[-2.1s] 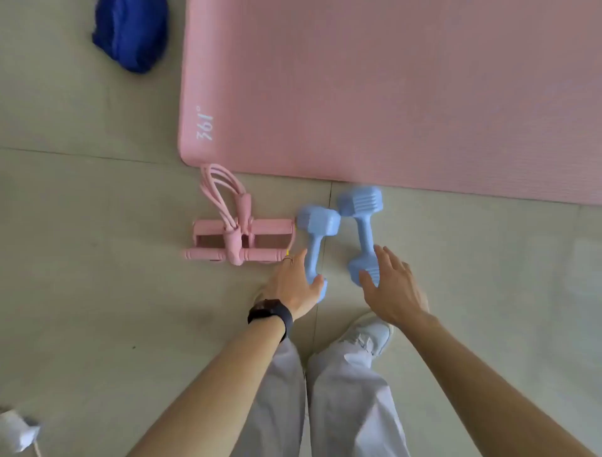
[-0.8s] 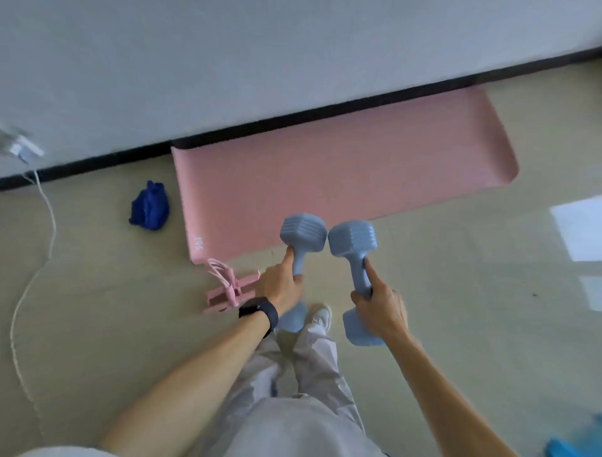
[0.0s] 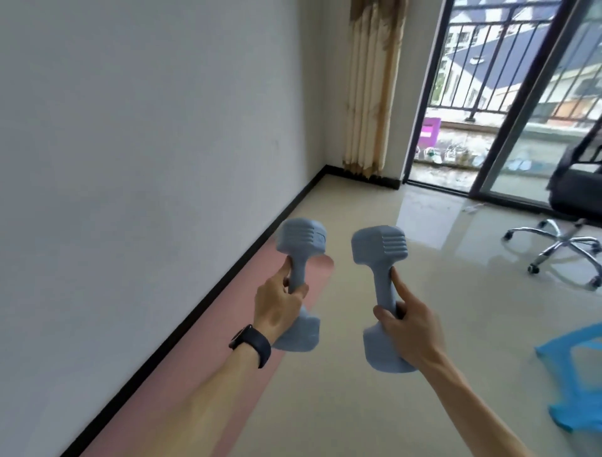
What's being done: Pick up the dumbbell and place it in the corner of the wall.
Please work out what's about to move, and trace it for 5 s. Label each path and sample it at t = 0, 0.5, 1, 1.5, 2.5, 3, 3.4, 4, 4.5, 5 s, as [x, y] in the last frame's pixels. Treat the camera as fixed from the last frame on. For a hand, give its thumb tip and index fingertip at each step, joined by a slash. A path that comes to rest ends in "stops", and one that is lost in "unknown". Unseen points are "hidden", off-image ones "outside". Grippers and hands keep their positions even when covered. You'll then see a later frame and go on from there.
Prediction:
light blue dumbbell: [297, 281] [376, 184] [388, 131] [390, 113] [382, 136] [376, 167] [372, 186] stops
light blue dumbbell: [385, 295] [469, 196] [458, 131] [440, 109] [408, 136] [396, 168] [388, 188] stops
left hand: [305, 282]/[304, 263] [385, 183]/[384, 170] [394, 129]/[391, 120] [394, 110]/[392, 106] [384, 133]/[384, 134] [376, 166]/[376, 167] [373, 184]/[374, 185] [375, 188]/[374, 186] [376, 186]/[375, 185] [380, 150]/[381, 152]
right hand: [378, 306]/[387, 264] [461, 203]/[476, 172] [454, 136]/[465, 116] [437, 112]/[444, 99] [407, 137]/[408, 135] [394, 168]/[398, 169] [386, 188]/[392, 188] [384, 192]/[390, 190] [385, 187]/[387, 187] [392, 146]/[392, 148]

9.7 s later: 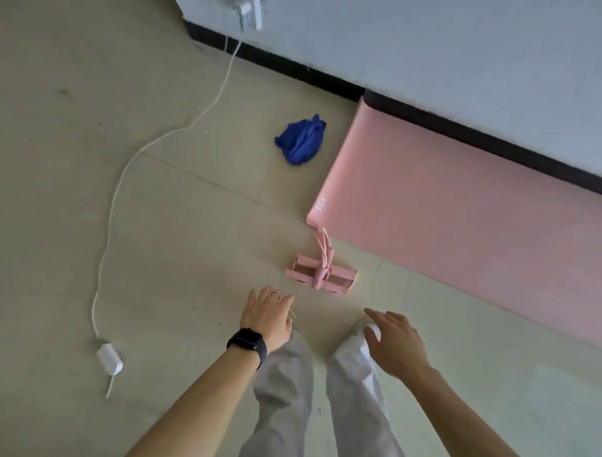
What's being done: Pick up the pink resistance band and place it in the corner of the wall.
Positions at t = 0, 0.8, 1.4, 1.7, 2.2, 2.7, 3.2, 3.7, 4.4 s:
pink pedal resistance band: [323, 269] [323, 269] [336, 277] [380, 278] outside hidden hidden hidden hidden
left hand: [289, 315]/[290, 295] [315, 294]/[314, 267] [311, 282]/[301, 255] [358, 282]/[352, 261] outside unknown
right hand: [367, 324]/[365, 305] [346, 297]/[345, 282] [366, 292]/[365, 287] [432, 312]/[453, 281] outside unknown

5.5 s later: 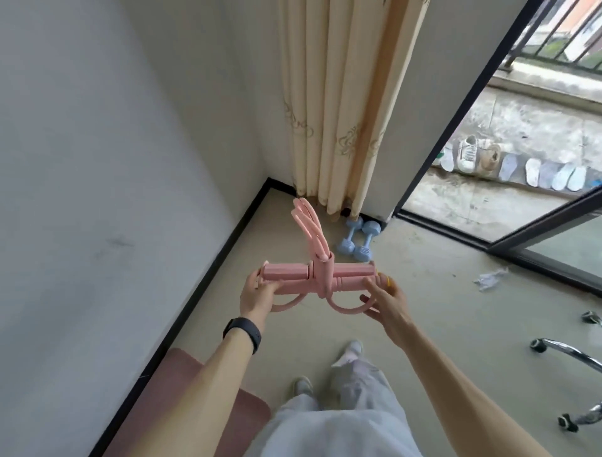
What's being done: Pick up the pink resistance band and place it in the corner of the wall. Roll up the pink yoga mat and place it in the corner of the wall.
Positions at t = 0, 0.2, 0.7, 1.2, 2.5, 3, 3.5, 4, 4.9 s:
pink pedal resistance band: [323, 271] [322, 228] [312, 205] [308, 229] [311, 229] [319, 227] stops
left hand: [283, 280]/[269, 261] [289, 234]/[275, 220] [286, 206]/[278, 202] [290, 227]/[285, 225] [295, 229]/[297, 226] [302, 226]/[301, 219] [297, 220]/[298, 216] [292, 157]/[296, 152] [199, 167]/[183, 156]
right hand: [364, 279]/[366, 280] [355, 235]/[358, 236] [339, 207]/[339, 213] [327, 234]/[327, 239] [329, 238]/[326, 239] [336, 235]/[339, 238] [326, 236]/[329, 236] [322, 156]/[323, 153] [243, 114]/[230, 107]

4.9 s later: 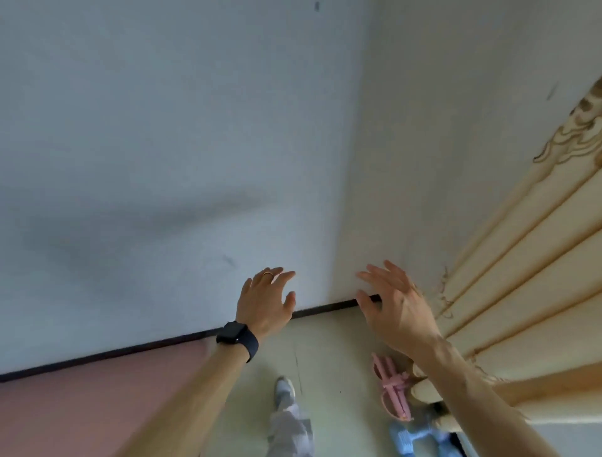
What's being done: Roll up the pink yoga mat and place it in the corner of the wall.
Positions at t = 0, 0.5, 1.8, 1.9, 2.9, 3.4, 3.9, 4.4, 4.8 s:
pink yoga mat: [89, 405] [89, 405] [89, 405] [89, 405] [89, 405] [89, 405] [89, 405] [89, 405] outside
left hand: [292, 291]/[292, 269] outside unknown
right hand: [359, 291]/[358, 270] outside/[57, 448] unknown

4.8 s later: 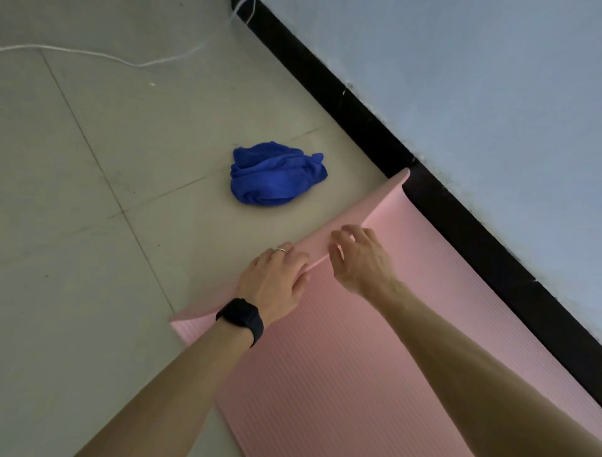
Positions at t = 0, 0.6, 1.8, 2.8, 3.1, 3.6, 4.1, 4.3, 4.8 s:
pink yoga mat: [376, 344] [357, 314] [385, 371] outside outside outside outside outside outside
left hand: [305, 271]/[303, 260] [294, 254]/[292, 234] [332, 290]/[327, 259] [384, 389]/[377, 341] outside/[394, 393] outside/[431, 423] outside outside outside
right hand: [332, 244]/[334, 233] [314, 216]/[335, 226] [360, 292]/[358, 266] [401, 342]/[398, 313] [441, 386]/[445, 365] outside/[491, 438] outside outside outside

